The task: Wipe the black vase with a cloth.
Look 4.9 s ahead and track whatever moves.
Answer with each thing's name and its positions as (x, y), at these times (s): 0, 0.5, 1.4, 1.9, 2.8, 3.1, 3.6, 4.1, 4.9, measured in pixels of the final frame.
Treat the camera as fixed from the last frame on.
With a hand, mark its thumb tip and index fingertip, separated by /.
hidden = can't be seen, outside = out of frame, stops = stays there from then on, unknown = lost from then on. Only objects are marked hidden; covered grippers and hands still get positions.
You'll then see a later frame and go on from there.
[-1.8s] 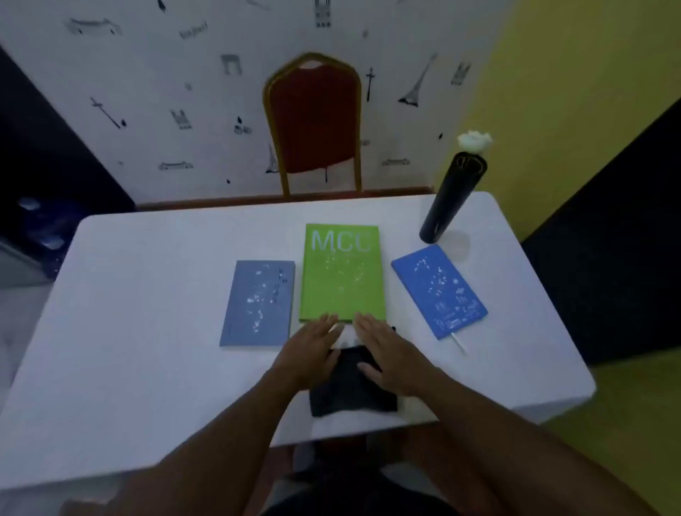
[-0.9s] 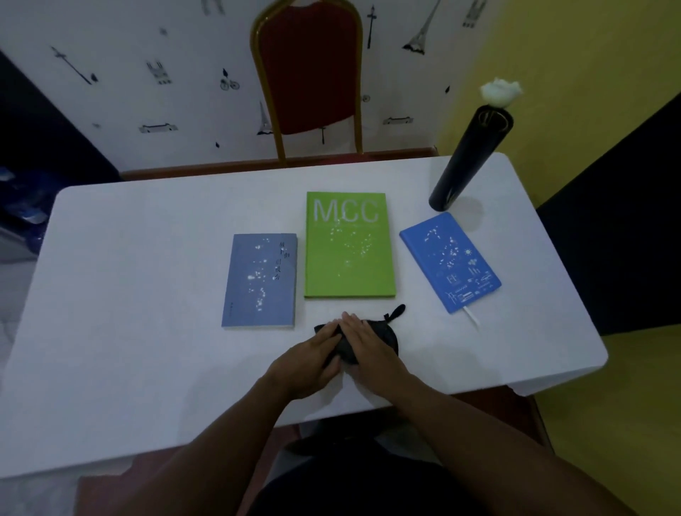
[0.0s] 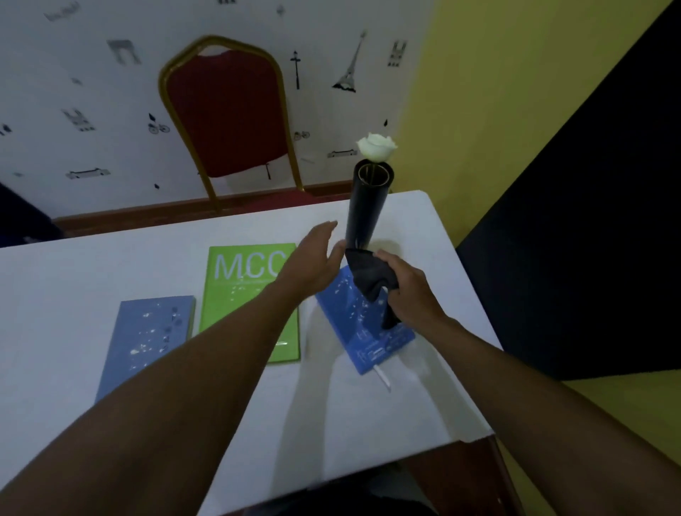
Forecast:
dark grey cloth: (371, 275) (406, 255) (383, 211) (368, 281) (383, 280) (418, 158) (398, 255) (427, 146) (435, 141)
black vase with white rose: (366, 209) (369, 205) (369, 193) (369, 199) (379, 183) (386, 208) (389, 186) (396, 207) (412, 201)
left hand: (341, 240)/(332, 221) (395, 192)/(367, 166) (376, 143)/(372, 151) (368, 127)/(380, 147) (404, 126)/(380, 133) (409, 128)/(413, 151) (384, 118)/(387, 137) (407, 133)/(416, 151) (411, 144)/(421, 162)
right hand: (399, 292)/(378, 257) (423, 267)/(408, 242) (387, 224)/(402, 178) (375, 298)/(380, 244) (379, 292)/(395, 239) (415, 177)/(443, 129) (388, 252)/(408, 211) (416, 173)/(451, 123) (431, 167)/(460, 112)

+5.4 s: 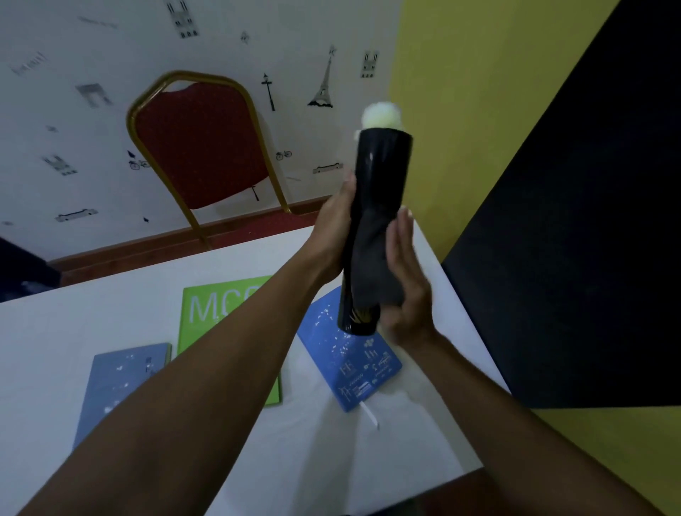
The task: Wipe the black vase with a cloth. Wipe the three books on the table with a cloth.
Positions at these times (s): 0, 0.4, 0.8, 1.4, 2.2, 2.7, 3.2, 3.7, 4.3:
dark grey cloth: (372, 264) (402, 176) (408, 339) (459, 363) (452, 360) (448, 356) (334, 317) (347, 343) (363, 356)
black vase with white rose: (372, 218) (381, 234) (391, 227) (447, 256) (449, 265) (475, 275) stops
left hand: (351, 171)/(377, 190) (370, 161)/(407, 178) (423, 233)/(398, 211) (471, 278)/(454, 240) (453, 302)/(442, 267) (396, 313)/(381, 288) (338, 382)/(295, 328) stops
right hand: (376, 261)/(388, 222) (401, 200)/(425, 153) (408, 347)/(417, 293) (452, 391)/(439, 347) (456, 383)/(446, 339) (451, 382)/(438, 335) (334, 333)/(323, 295) (356, 366)/(331, 344) (373, 382)/(351, 362)

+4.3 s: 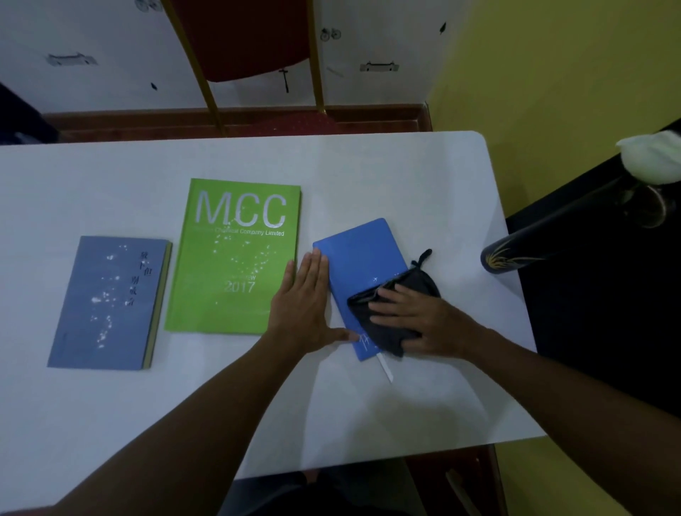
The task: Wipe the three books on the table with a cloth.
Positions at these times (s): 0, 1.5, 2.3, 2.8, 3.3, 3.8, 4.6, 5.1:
dark grey cloth: (392, 306) (242, 247) (244, 265) (229, 219) (232, 297) (210, 260) (119, 263) (111, 265)
left hand: (362, 334)/(321, 254) (208, 331)/(178, 261) (201, 324)/(178, 257) (200, 325)/(177, 257) (200, 324)/(177, 256) (200, 323)/(169, 261) (117, 367)/(46, 334) (117, 367)/(48, 333)
right hand: (396, 335)/(376, 310) (194, 272)/(199, 244) (209, 301)/(203, 270) (200, 244)/(199, 213) (229, 321)/(209, 299) (194, 280)/(183, 260) (91, 280)/(87, 261) (107, 284)/(93, 268)

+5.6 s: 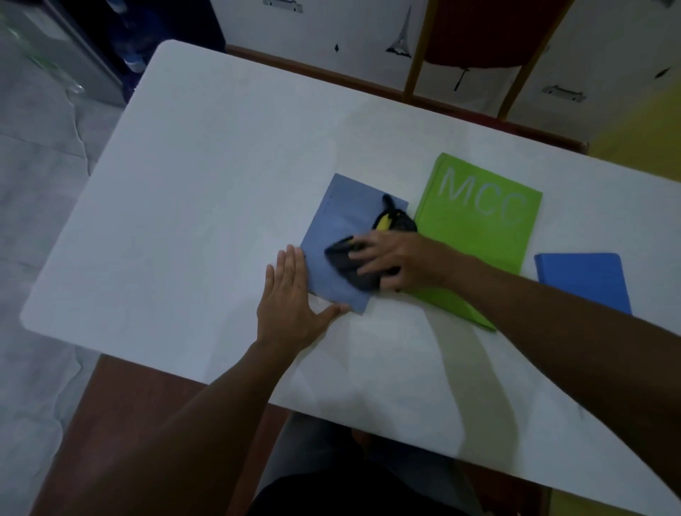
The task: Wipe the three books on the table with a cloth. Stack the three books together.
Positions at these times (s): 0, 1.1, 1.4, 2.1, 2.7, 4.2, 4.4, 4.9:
dark grey cloth: (367, 255) (452, 254) (531, 267) (465, 394) (463, 395) (466, 380) stops
bright blue notebook: (585, 282) (585, 282) (585, 282) (585, 282) (585, 282) (528, 278) (486, 255) (467, 243)
left hand: (347, 305)/(296, 250) (419, 251)/(435, 224) (489, 267)/(507, 247) (427, 367)/(433, 338) (445, 365)/(456, 330) (507, 289)/(495, 260) (457, 263)/(448, 234) (432, 255)/(421, 224)
right hand: (377, 282)/(364, 268) (445, 269)/(446, 229) (528, 270)/(535, 240) (479, 392)/(471, 370) (468, 382)/(465, 351) (558, 310)/(582, 291) (512, 288)/(524, 265) (482, 273)/(507, 256)

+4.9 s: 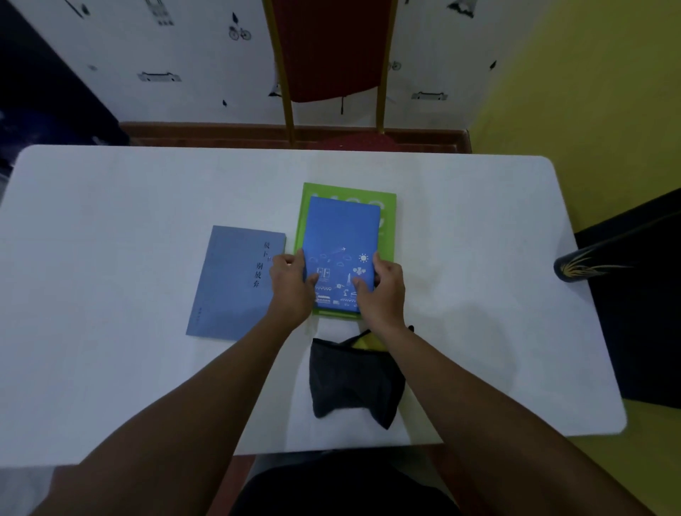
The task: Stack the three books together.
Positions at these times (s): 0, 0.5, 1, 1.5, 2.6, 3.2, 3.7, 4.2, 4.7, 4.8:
bright blue notebook: (340, 254) (340, 255) (336, 256) (336, 256) hidden hidden (338, 244) (373, 190) (369, 211) (366, 212)
green MCC book: (347, 196) (347, 196) (347, 196) (347, 196) (347, 196) (347, 196) (329, 217) (382, 175) (377, 189) (376, 189)
grey-blue book: (236, 282) (236, 282) (245, 282) (242, 276) (340, 253) (344, 255) (372, 250) (368, 241) (365, 254) (363, 252)
left hand: (313, 273)/(298, 249) (314, 274)/(299, 256) (238, 295)/(205, 280) (205, 258)/(196, 250) (318, 246)/(310, 231) (325, 236)/(287, 243) (367, 237)/(331, 232) (346, 246)/(326, 207) (337, 262)/(321, 221) (336, 261)/(319, 219)
right hand: (357, 276)/(377, 255) (355, 277)/(372, 256) (257, 306)/(272, 264) (248, 302)/(272, 264) (356, 265)/(370, 242) (361, 258)/(397, 242) (386, 248)/(395, 245) (385, 249)/(419, 210) (386, 258)/(417, 219) (384, 258)/(418, 219)

